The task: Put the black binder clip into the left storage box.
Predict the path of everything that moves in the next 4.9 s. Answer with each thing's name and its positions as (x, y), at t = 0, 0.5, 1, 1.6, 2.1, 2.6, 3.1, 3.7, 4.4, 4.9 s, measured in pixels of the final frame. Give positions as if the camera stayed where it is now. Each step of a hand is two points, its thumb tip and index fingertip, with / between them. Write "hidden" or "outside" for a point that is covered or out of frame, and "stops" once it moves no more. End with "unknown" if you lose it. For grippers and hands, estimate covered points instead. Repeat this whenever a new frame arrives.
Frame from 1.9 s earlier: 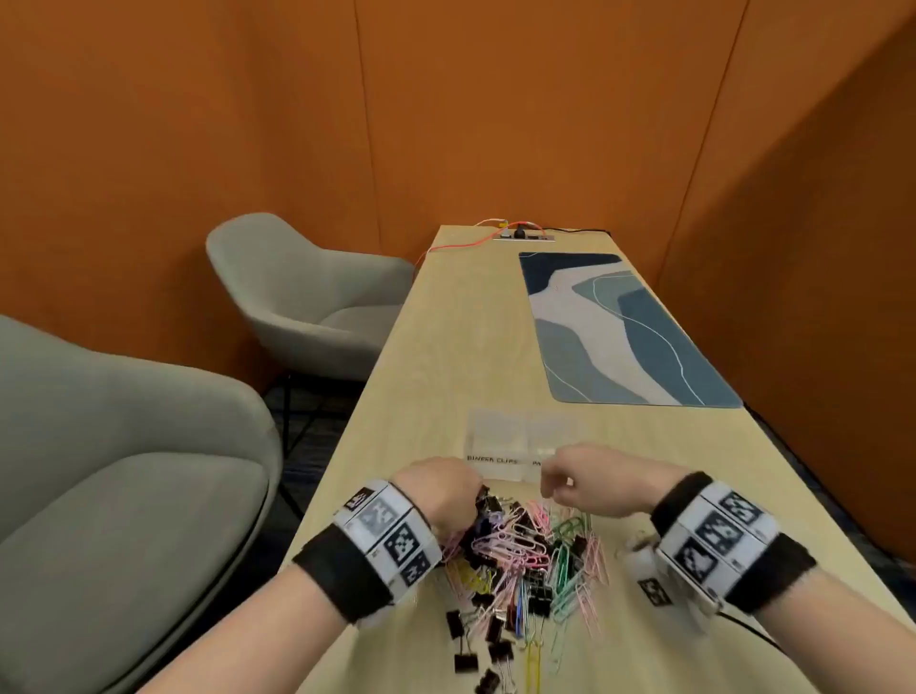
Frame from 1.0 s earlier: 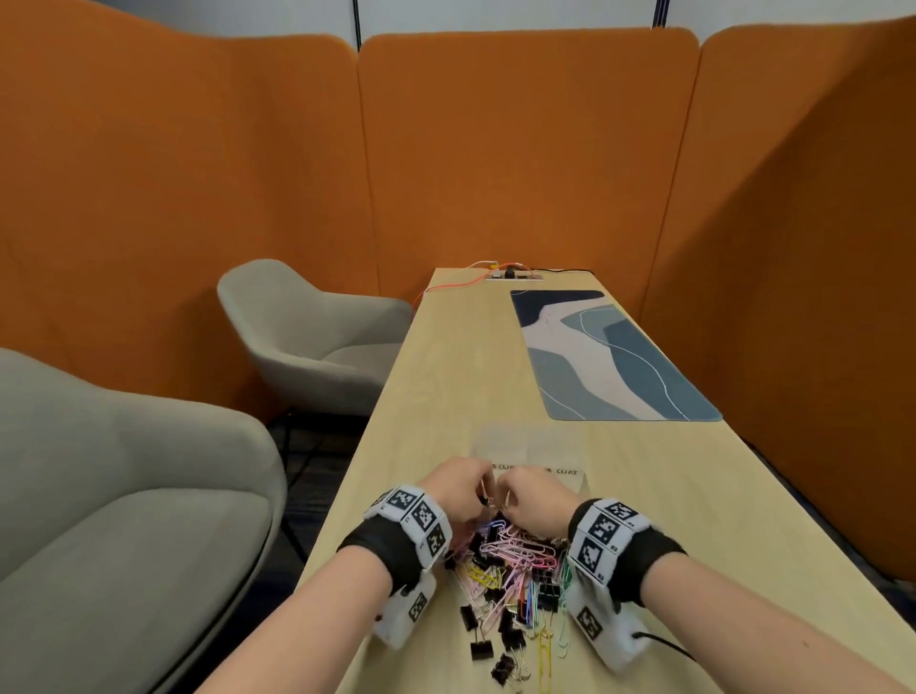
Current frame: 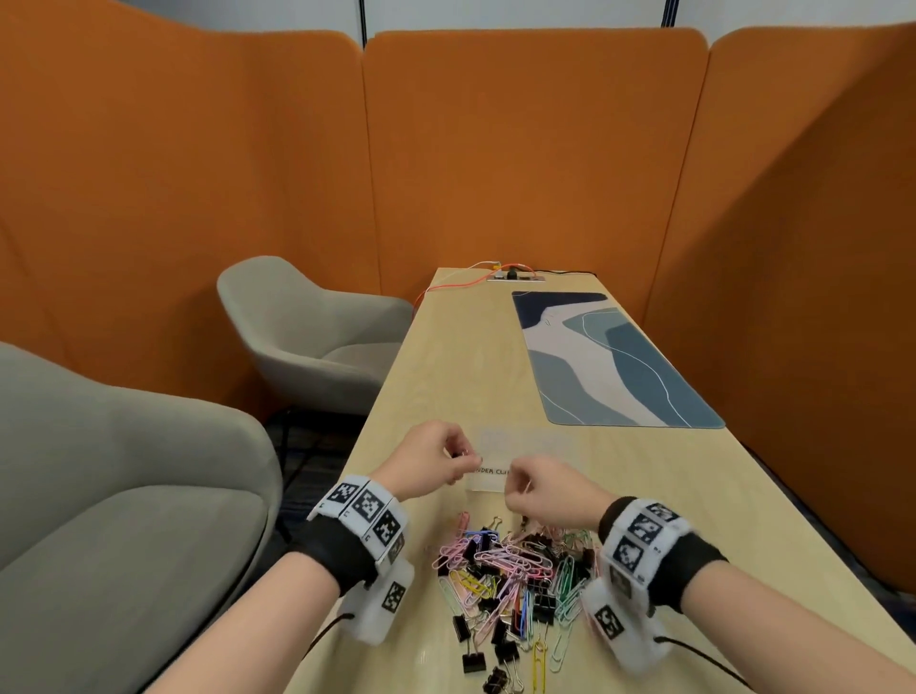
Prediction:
black binder clip: (455, 455) (485, 453) hidden hidden hidden hidden hidden hidden hidden hidden
black binder clip: hidden hidden hidden hidden hidden hidden hidden (550, 532) (549, 534) (504, 489)
black binder clip: hidden hidden hidden hidden hidden hidden hidden hidden (591, 523) (575, 505)
left hand: (481, 459)/(470, 460) (486, 443)/(487, 427) (500, 527)/(500, 518) (501, 537)/(505, 522) (503, 487)/(513, 483) (559, 523)/(522, 527) (540, 540)/(521, 536) (550, 540)/(541, 519) (535, 542)/(533, 527) (511, 474)/(505, 489)
right hand: (510, 496)/(509, 496) (510, 436)/(493, 431) (528, 516)/(510, 522) (567, 477)/(539, 474) (559, 529)/(563, 538) (566, 512)/(582, 518) (612, 535)/(604, 534) (600, 557)/(592, 550) (594, 521)/(603, 520) (579, 505)/(575, 501)

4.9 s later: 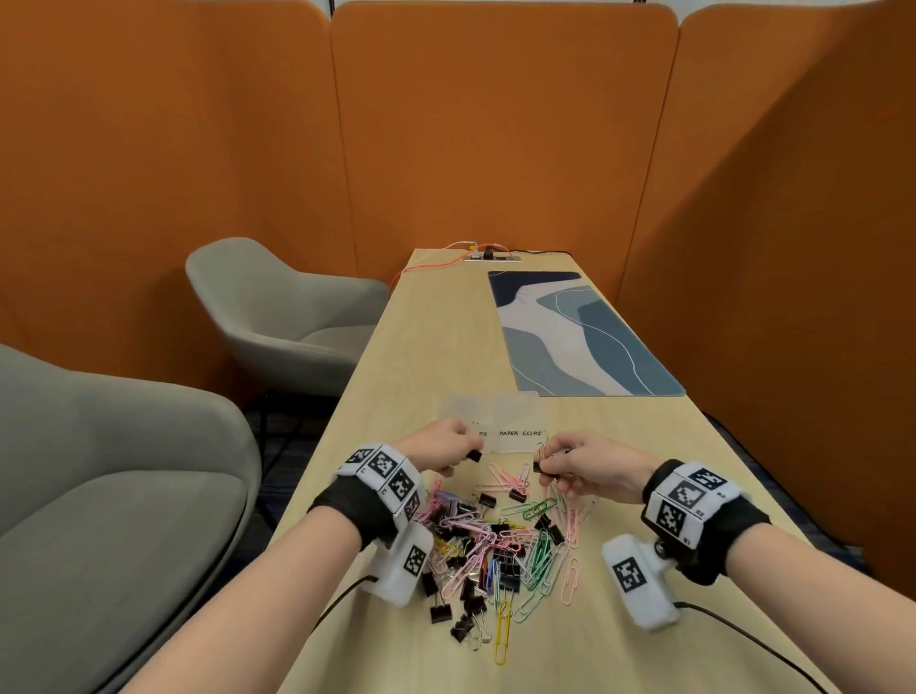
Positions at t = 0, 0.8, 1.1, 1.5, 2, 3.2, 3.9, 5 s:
black binder clip: (474, 455) (458, 418) hidden hidden hidden hidden hidden hidden
black binder clip: (540, 467) (467, 420) hidden hidden hidden hidden hidden hidden
black binder clip: hidden hidden hidden hidden hidden (539, 510) (561, 491) (559, 528)
left hand: (480, 441)/(474, 455) (452, 390)/(464, 400) (483, 481)/(481, 475) (492, 512)/(489, 487) (497, 501)/(490, 486) (491, 444)/(496, 448) (499, 496)/(480, 486) (467, 395)/(468, 407)
right hand: (543, 467)/(540, 463) (494, 391)/(476, 395) (518, 482)/(512, 483) (523, 492)/(502, 491) (534, 464)/(513, 471) (535, 499)/(539, 499) (557, 481)/(557, 482) (550, 543)/(557, 526)

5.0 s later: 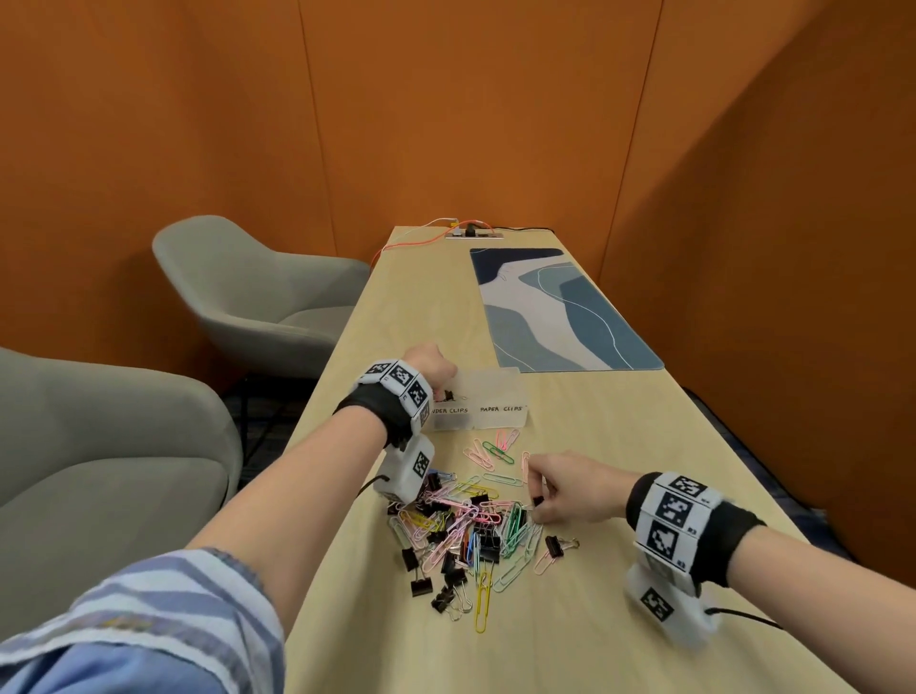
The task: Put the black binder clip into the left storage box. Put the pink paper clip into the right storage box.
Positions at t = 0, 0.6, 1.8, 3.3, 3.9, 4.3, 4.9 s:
black binder clip: (538, 501) (479, 378) hidden hidden hidden hidden hidden
black binder clip: hidden hidden (492, 473) hidden (500, 428) (482, 381) hidden
black binder clip: hidden hidden hidden hidden (478, 409) (457, 374) hidden
left hand: (447, 372)/(448, 385) (416, 393)/(417, 401) (443, 448)/(451, 442) (425, 488)/(415, 473) (423, 381)/(412, 406) (435, 374)/(430, 388) (391, 530)/(392, 494)
right hand: (530, 516)/(536, 498) (473, 380)/(474, 377) (488, 462)/(480, 475) (443, 482)/(445, 482) (483, 402)/(478, 413) (472, 369)/(466, 373) (420, 498)/(410, 492)

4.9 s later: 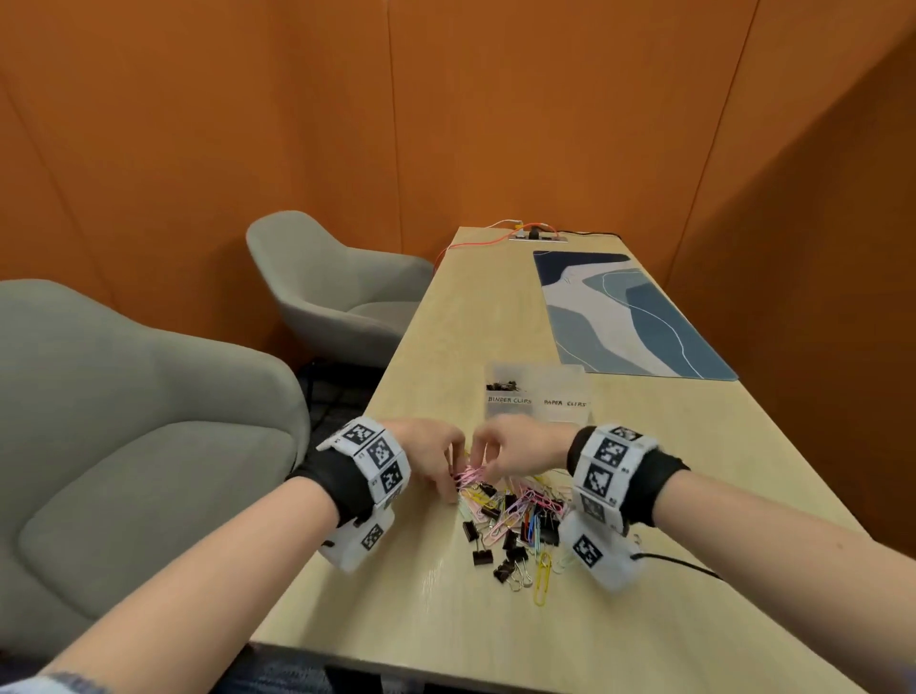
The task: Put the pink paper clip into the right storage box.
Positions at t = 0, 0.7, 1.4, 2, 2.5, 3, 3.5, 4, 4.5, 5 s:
black binder clip: (482, 557) (482, 557) (482, 557) (482, 557) (482, 557) (482, 557) (482, 557) (482, 557) (487, 553) (488, 514)
black binder clip: hidden hidden hidden hidden hidden (498, 489) (498, 488) (493, 487) (504, 423) (514, 367)
left hand: (455, 502)/(457, 470) (470, 469)/(470, 455) (463, 460)/(468, 471) (484, 540)/(458, 513) (485, 478)/(463, 466) (496, 391)/(478, 387) (521, 362)/(502, 376) (486, 382)/(485, 394) (489, 573)/(482, 535) (486, 522)/(490, 512)
right hand: (484, 475)/(475, 469) (513, 457)/(508, 451) (526, 475)/(514, 469) (499, 459)/(489, 469) (494, 454)/(519, 475) (503, 494)/(515, 486) (503, 482)/(509, 474) (497, 482)/(506, 470) (516, 428)/(532, 441) (522, 359)/(520, 372)

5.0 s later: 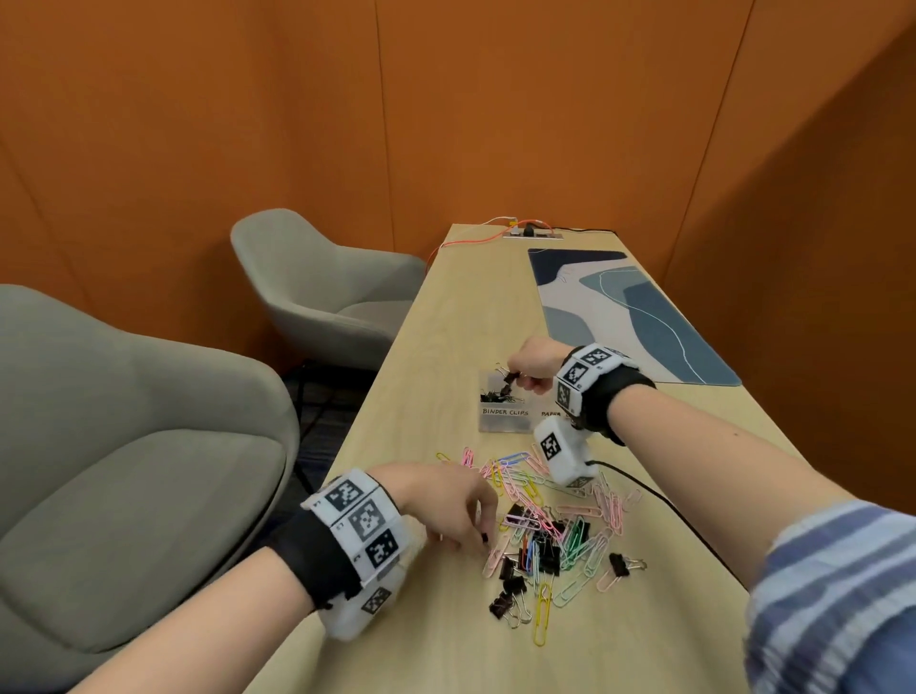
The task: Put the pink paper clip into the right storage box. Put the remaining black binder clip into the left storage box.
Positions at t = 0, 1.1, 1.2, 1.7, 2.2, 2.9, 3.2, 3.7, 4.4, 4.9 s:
black binder clip: hidden hidden hidden hidden (549, 534) (570, 495) (573, 484) (600, 493) (570, 422) (552, 382)
black binder clip: hidden hidden hidden hidden hidden (501, 504) (502, 491) (526, 466) (516, 448) hidden
left hand: (482, 550)/(486, 538) (526, 486)/(528, 476) (520, 519)/(528, 495) (523, 494)/(525, 462) (512, 498)/(505, 479) (512, 495)/(505, 487) (504, 507)/(495, 488) (534, 474)/(509, 487) (527, 458)/(503, 477) (490, 387)/(498, 393)
right hand: (518, 368)/(517, 383) (604, 546)/(601, 533) (596, 517)/(598, 515) (585, 504)/(581, 516) (537, 546)/(546, 530) (564, 482)/(569, 487) (561, 470)/(561, 475) (546, 470)/(573, 476) (578, 473)/(577, 481) (534, 382)/(532, 381)

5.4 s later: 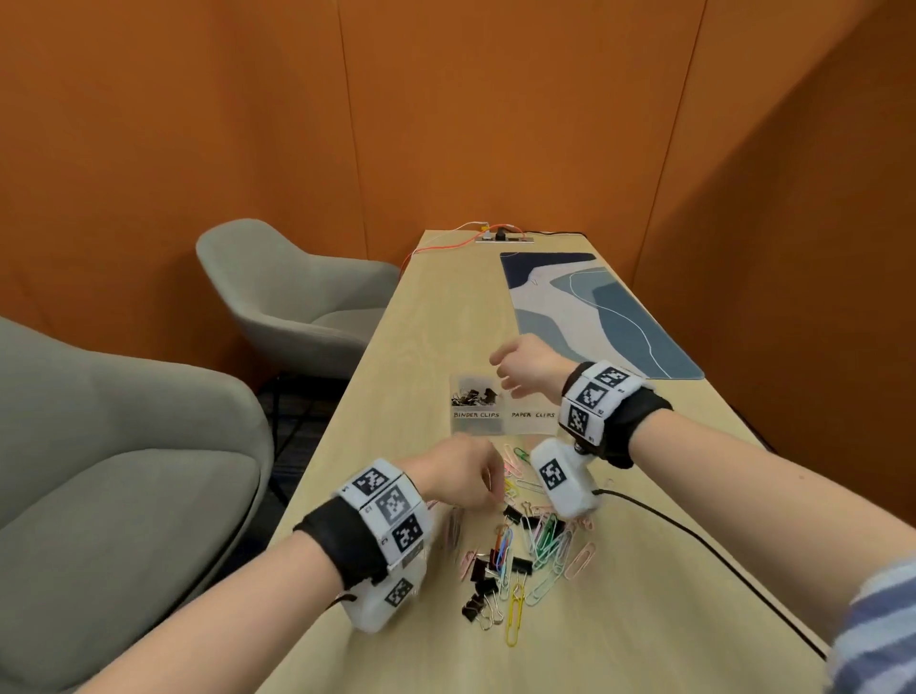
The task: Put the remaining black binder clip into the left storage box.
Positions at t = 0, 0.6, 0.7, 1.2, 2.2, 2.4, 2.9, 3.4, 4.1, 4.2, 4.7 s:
black binder clip: hidden hidden hidden hidden (553, 530) (541, 521) (526, 521) (552, 482) (538, 494) (538, 504) hidden
black binder clip: hidden hidden hidden hidden hidden hidden (485, 582) (488, 545) (479, 530) (479, 530) hidden
left hand: (491, 501)/(496, 499) (510, 519)/(514, 493) (506, 516)/(510, 494) (503, 498)/(498, 488) (520, 484)/(534, 489) (503, 473)/(522, 488) (494, 559)/(464, 539) (488, 560)/(474, 542) (470, 492)/(476, 514) (464, 484)/(471, 513) (466, 493)/(451, 511)
right hand: (512, 361)/(495, 365) (538, 529)/(528, 495) (530, 527)/(522, 486) (530, 493)/(526, 489) (550, 524)/(551, 503) (537, 507)/(528, 490) (528, 517)/(535, 512) (551, 461)/(570, 490) (522, 491)/(527, 489) (514, 503)/(520, 501) (484, 540)/(485, 521)

